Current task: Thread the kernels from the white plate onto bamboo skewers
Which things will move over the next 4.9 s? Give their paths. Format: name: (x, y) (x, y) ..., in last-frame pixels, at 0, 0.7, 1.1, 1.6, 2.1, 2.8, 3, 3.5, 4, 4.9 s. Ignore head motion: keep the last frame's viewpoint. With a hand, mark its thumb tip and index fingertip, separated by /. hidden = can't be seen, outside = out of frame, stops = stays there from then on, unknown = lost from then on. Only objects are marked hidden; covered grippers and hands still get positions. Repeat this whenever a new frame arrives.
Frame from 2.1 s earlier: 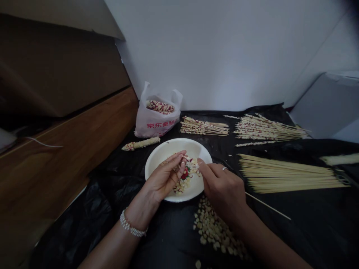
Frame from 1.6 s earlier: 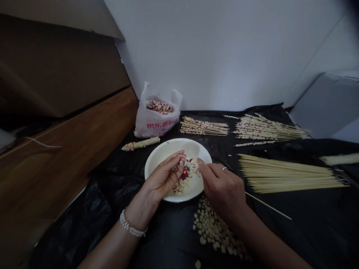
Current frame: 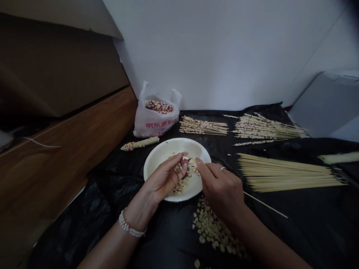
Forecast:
bamboo skewer with kernels: (231, 184) (232, 183) (232, 184) (234, 185) (234, 186) (233, 185) (233, 185) (232, 185) (231, 184) (217, 170)

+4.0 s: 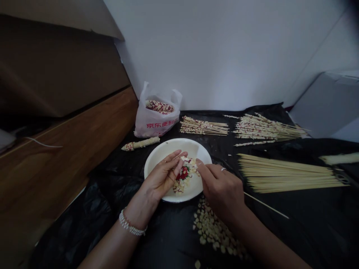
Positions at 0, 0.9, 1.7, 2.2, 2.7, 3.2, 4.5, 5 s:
bamboo skewer with kernels: (232, 185) (217, 171) (232, 131) (223, 131) (216, 130) (210, 130) (202, 137) (202, 137)
handful of corn kernels: (174, 168) (178, 163) (174, 163) (173, 166) (173, 165) (176, 161) (178, 161) (171, 164)
left hand: (180, 161)/(181, 151) (179, 157)/(181, 152) (177, 156)/(179, 149) (178, 160)/(179, 151) (178, 160)/(177, 151) (178, 164)/(178, 150) (179, 172)/(183, 151) (180, 159)/(180, 151)
right hand: (202, 172)/(196, 161) (198, 171)/(198, 155) (235, 135)/(231, 135) unknown

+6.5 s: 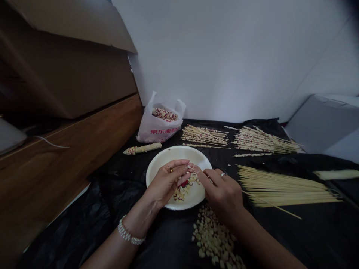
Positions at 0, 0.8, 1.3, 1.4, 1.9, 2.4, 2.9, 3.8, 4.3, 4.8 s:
bamboo skewer with kernels: (241, 190) (240, 191) (235, 194) (234, 195) (235, 194) (235, 195) (232, 195) (216, 181) (219, 188) (213, 185)
handful of corn kernels: (177, 174) (179, 178) (178, 179) (178, 179) (179, 178) (179, 178) (179, 178) (172, 173) (180, 182) (181, 185)
left hand: (189, 168)/(188, 162) (188, 168)/(188, 163) (189, 169)/(187, 165) (189, 169)/(188, 164) (188, 167)/(187, 163) (187, 168)/(187, 162) (187, 168)/(187, 162) (178, 161)/(177, 156) (192, 172)/(189, 168) (194, 174)/(193, 171)
right hand: (202, 179)/(195, 168) (202, 179)/(196, 169) (203, 179)/(198, 173) (202, 180)/(198, 173) (203, 179)/(198, 173) (204, 179)/(198, 172) (204, 179)/(198, 172) (204, 177)/(200, 174) (202, 180)/(198, 181) (202, 181)/(197, 181)

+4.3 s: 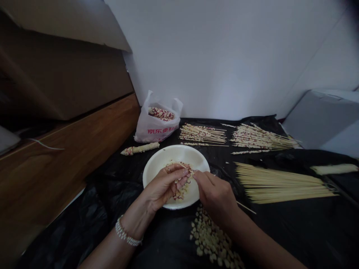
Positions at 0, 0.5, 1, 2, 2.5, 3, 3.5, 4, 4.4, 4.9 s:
bamboo skewer with kernels: (214, 186) (209, 184) (208, 178) (203, 172) (202, 172) (202, 172) (201, 172) (201, 173) (201, 173) (203, 174)
handful of corn kernels: (176, 182) (176, 185) (171, 172) (164, 171) stops
left hand: (188, 171)/(185, 167) (190, 173)/(189, 170) (178, 174)/(178, 152) (168, 159)/(169, 152) (168, 159)/(168, 152) (167, 158)/(168, 152) (165, 158)/(165, 151) (165, 157)/(165, 152) (167, 158)/(165, 152) (164, 156)/(165, 152)
right hand: (198, 179)/(194, 179) (198, 179)/(193, 179) (200, 177)/(195, 172) (203, 173)/(199, 169) (204, 174)/(198, 168) (204, 175)/(197, 169) (203, 176)/(197, 169) stops

